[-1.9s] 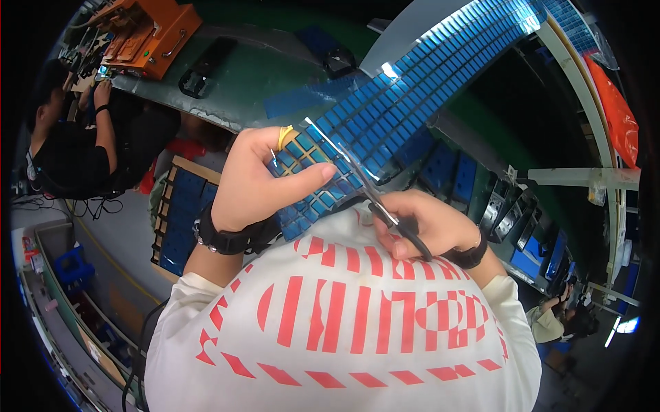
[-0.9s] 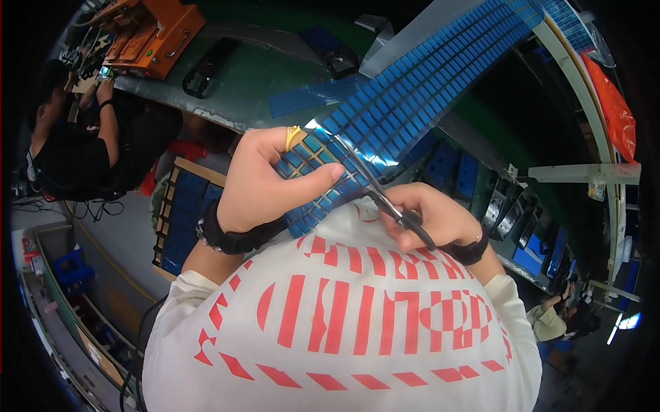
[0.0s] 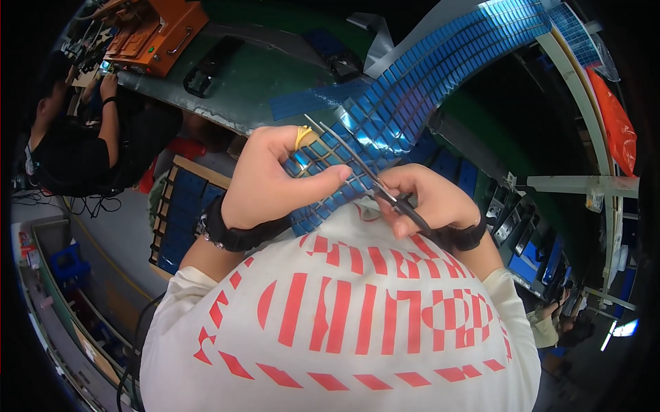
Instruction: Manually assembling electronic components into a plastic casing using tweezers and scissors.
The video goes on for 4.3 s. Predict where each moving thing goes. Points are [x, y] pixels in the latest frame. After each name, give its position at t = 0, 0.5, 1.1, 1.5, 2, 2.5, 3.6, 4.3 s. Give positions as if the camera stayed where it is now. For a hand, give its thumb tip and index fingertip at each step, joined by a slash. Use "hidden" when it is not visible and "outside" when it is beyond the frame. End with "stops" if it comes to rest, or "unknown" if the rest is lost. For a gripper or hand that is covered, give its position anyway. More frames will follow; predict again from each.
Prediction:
black-handled scissors: [378, 185] [366, 167] [368, 152] [369, 144] [398, 142] [434, 152] [462, 159] hidden
long blue sticker strip on roll: [438, 67] [435, 51] [435, 43] [476, 63] stops
cut blue sticker strip: [322, 177] [324, 175] [328, 168] [330, 163] [273, 77] [288, 98] hidden hidden
translucent white backing film: [412, 36] [412, 36] [412, 36] [412, 36] [412, 36] [412, 36] [517, 30] hidden
left hand: [340, 176]/[340, 160] [341, 170]/[342, 157] [346, 159]/[344, 145] [353, 154]/[352, 142] [279, 56]/[278, 61] [323, 45]/[300, 27] [497, 3]/[491, 7] [565, 5]/[564, 11]
right hand: [390, 238]/[392, 218] [375, 215]/[379, 198] [377, 199]/[383, 187] [375, 187]/[372, 176] [404, 179]/[404, 177] [428, 171]/[424, 182] [443, 153]/[451, 139] unknown

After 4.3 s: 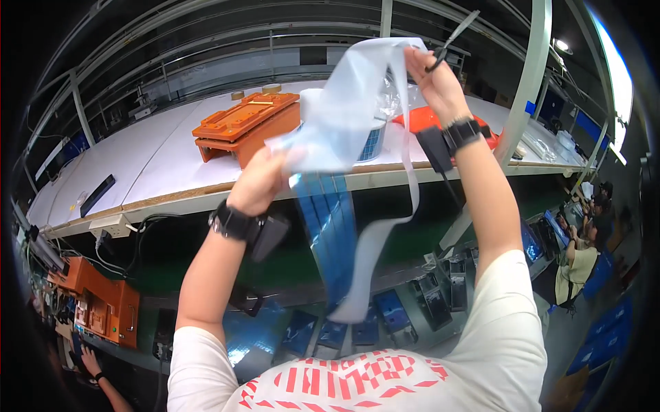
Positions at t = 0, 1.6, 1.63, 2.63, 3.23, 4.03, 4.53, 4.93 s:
black-handled scissors: [445, 47] [395, 111] [395, 111] [413, 115] [400, 138] [268, 299] [264, 309] [266, 311]
long blue sticker strip on roll: [326, 216] [338, 112] stops
cut blue sticker strip: [229, 343] [229, 343] [229, 343] [229, 343] [229, 343] [229, 343] [225, 344] [253, 341]
cut blue sticker strip: [253, 330] [253, 330] [253, 330] [253, 330] [253, 330] [253, 330] [253, 330] [248, 347]
translucent white backing film: [351, 103] [327, 90] [327, 90] [395, 187] [374, 222] stops
left hand: [302, 150]/[312, 147] [350, 239]/[327, 200] [360, 238]/[338, 198] [358, 218]/[356, 212] [246, 168]/[253, 156] [258, 356]/[249, 336] [247, 350]/[242, 331] [242, 356]/[235, 338]
right hand: [422, 63]/[419, 63] [380, 121]/[377, 129] [380, 121]/[378, 128] [406, 123]/[399, 135] [387, 137]/[386, 142] [277, 313]/[284, 303] [276, 320]/[278, 309] [271, 329]/[273, 323]

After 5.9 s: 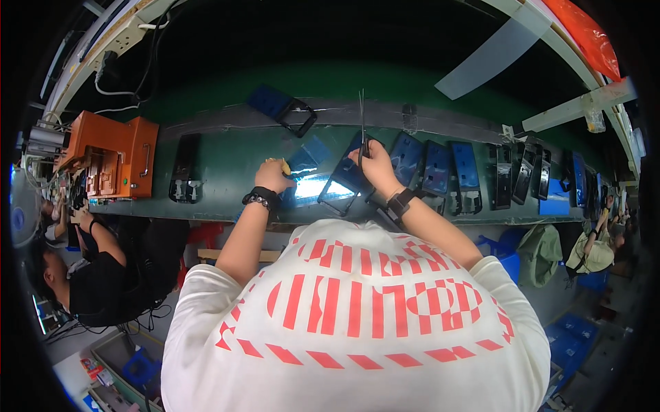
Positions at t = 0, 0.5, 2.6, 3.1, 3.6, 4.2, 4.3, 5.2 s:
black-handled scissors: [363, 136] [317, 141] [559, 315] [572, 297] [603, 232] [611, 209] [612, 212] [574, 217]
cut blue sticker strip: [301, 165] [256, 197] [546, 219] [593, 176] [609, 97] [636, 145] [636, 145] hidden
cut blue sticker strip: [318, 187] [274, 191] [567, 338] [590, 292] [621, 233] [628, 210] [627, 212] [579, 212]
left hand: [293, 187]/[281, 165] [225, 196]/[202, 205] [567, 220]/[568, 211] [611, 178]/[611, 172] unknown
right hand: [350, 154]/[359, 155] [314, 166]/[324, 163] [545, 315]/[549, 309] [571, 290]/[571, 286] [598, 232]/[598, 228] [606, 213]/[606, 209] [606, 216]/[607, 213] [570, 216]/[571, 218]

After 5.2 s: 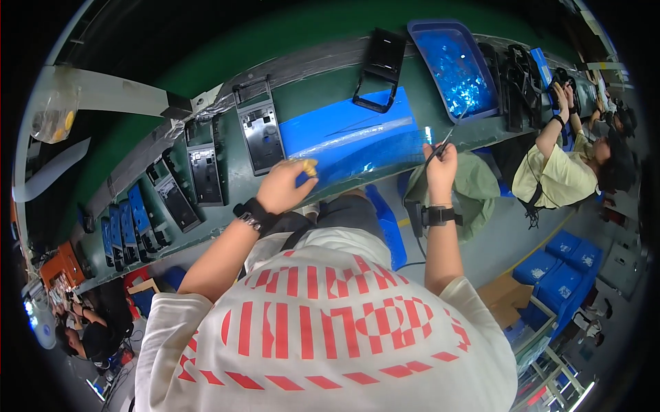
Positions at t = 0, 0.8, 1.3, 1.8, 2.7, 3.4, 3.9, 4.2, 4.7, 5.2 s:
black-handled scissors: [443, 144] [460, 147] [435, 119] [421, 122] [462, 172] [504, 193] [472, 167] [464, 147] [410, 130] [428, 132]
cut blue sticker strip: [371, 160] [385, 164] [351, 143] [344, 162] [368, 172] [413, 179] [394, 173] [383, 161] [347, 140] [354, 144]
black plastic casing: [379, 68] [379, 68] [379, 68] [379, 68] [379, 68] [369, 37] [327, 27] stops
left hand: [312, 183]/[309, 175] [340, 176]/[338, 166] [295, 147]/[286, 141] [284, 172]/[276, 167] [356, 191]/[363, 170] [342, 74]/[359, 50] [359, 112]/[360, 91] [337, 191]/[337, 184] [306, 140]/[299, 134] [297, 166]/[296, 156]
right hand: [426, 145]/[434, 148] [441, 153]/[450, 157] [416, 132]/[427, 138] [413, 134]/[420, 131] [397, 204]/[427, 177] [448, 208]/[474, 204] [423, 188]/[447, 181] [429, 150]/[443, 153] [396, 133]/[406, 134] [414, 130]/[422, 136]

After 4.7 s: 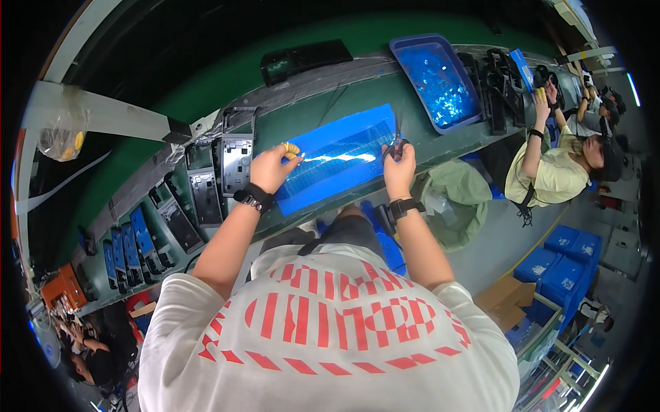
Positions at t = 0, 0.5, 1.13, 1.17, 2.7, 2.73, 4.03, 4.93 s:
black-handled scissors: [398, 144] [415, 144] [417, 145] [415, 145] outside outside hidden hidden
black plastic casing: [305, 60] [305, 60] [305, 60] [305, 60] [305, 60] [305, 60] [324, 108] [337, 197]
dark metal tweezers: [334, 103] [334, 103] [334, 103] [334, 103] hidden hidden hidden [367, 50]
left hand: [301, 160]/[295, 154] [294, 185]/[293, 176] [280, 175]/[276, 173] [279, 173]/[275, 171] [303, 145]/[281, 97] [294, 135]/[270, 94] [343, 226]/[341, 230] [339, 160]/[335, 155]
right hand: [385, 148]/[395, 149] [402, 144]/[410, 149] [406, 144]/[414, 149] [403, 143]/[410, 148] [483, 39]/[488, 23] [518, 5]/outside [354, 132]/[315, 103] [367, 54]/[366, 49]

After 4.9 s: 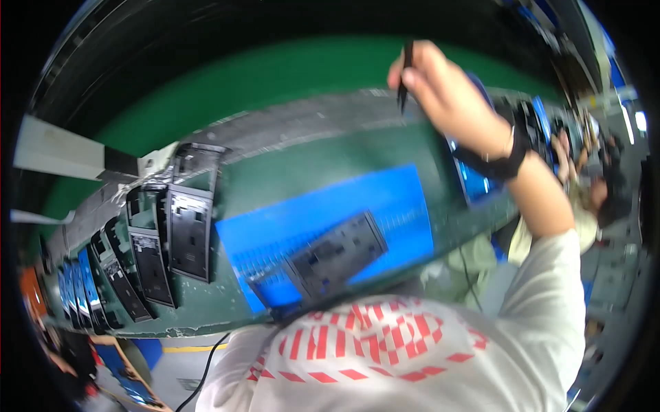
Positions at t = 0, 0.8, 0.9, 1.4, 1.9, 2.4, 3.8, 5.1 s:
black plastic casing: [322, 264] [329, 278] [321, 252] [172, 319] [176, 296] [194, 286] [160, 125] [172, 174]
black plastic casing: [192, 218] [192, 218] [192, 218] [192, 218] [192, 218] [192, 218] [192, 218] [332, 297]
dark metal tweezers: [405, 76] [467, 294] [436, 280] [397, 305] [264, 217] [264, 231] [446, 256] [427, 243]
left hand: [328, 219]/[323, 212] [318, 288]/[330, 268] [294, 263]/[309, 235] [167, 340]/[168, 323] [149, 296]/[147, 266] [195, 321]/[167, 257] [174, 99]/[166, 57] [303, 279]/[340, 266]
right hand: [405, 82]/[405, 74] [464, 291]/[452, 284] [436, 276]/[429, 266] [406, 293]/[401, 278] [263, 219]/[273, 198] [276, 227]/[276, 202] [436, 254]/[455, 233] [428, 230]/[424, 212]

